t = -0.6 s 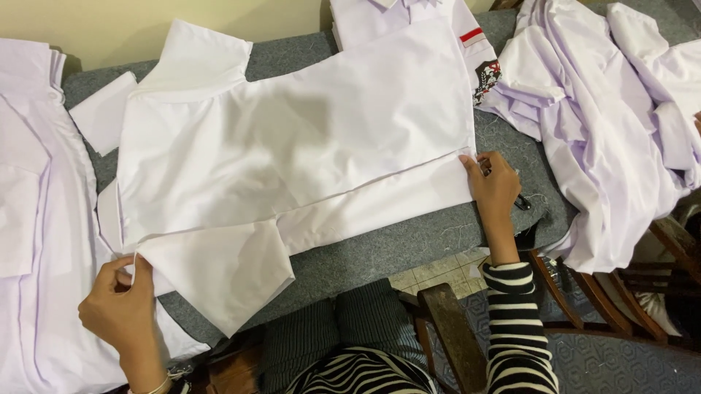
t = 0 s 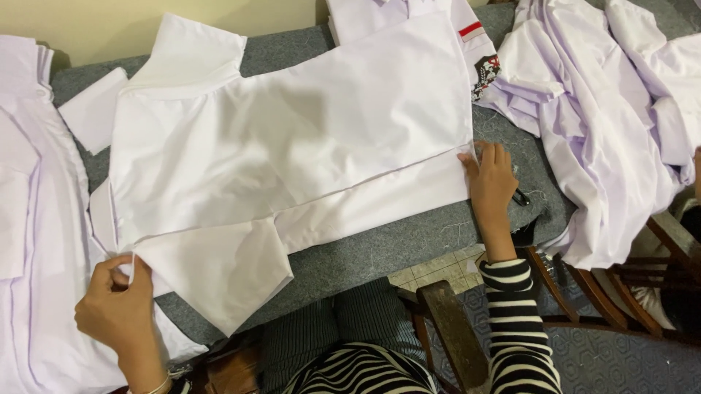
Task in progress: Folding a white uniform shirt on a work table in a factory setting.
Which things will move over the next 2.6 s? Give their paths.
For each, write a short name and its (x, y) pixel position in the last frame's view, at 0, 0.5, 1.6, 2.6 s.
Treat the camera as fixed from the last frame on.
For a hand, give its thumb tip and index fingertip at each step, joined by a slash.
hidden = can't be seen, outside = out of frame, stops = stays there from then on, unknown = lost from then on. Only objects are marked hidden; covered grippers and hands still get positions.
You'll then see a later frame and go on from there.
left hand: (133, 258)/(129, 261) (140, 265)/(117, 264) stops
right hand: (459, 155)/(479, 148) (298, 262)/(278, 257) (241, 157)/(239, 148) (184, 143)/(197, 145)

